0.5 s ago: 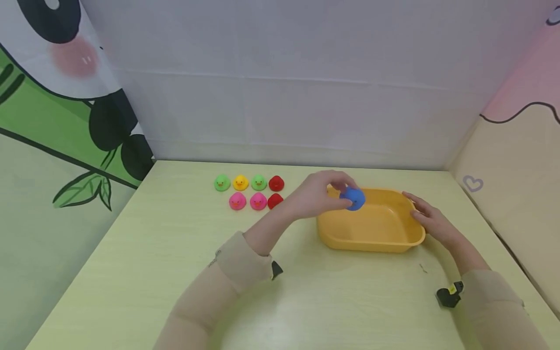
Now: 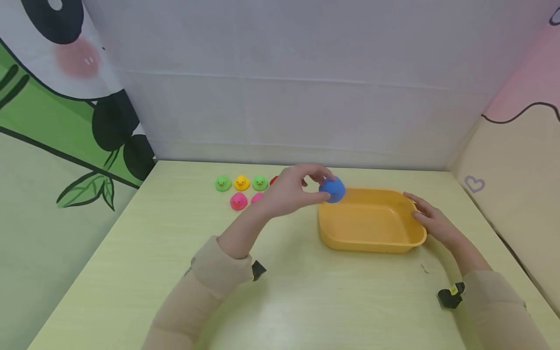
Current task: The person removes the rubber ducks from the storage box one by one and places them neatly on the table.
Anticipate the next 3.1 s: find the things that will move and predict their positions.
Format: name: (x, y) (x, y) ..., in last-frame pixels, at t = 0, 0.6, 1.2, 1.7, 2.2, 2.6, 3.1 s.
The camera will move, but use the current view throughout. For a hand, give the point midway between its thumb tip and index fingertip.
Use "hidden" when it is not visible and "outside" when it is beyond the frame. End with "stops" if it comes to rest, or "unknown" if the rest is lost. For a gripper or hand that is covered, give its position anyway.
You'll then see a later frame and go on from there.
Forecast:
blue rubber duck: (333, 190) (295, 183) (256, 184) (234, 187) (225, 192) (221, 196) (218, 201)
left hand: (323, 189) (284, 182) (246, 186) (225, 187) (216, 190) (212, 193) (210, 196)

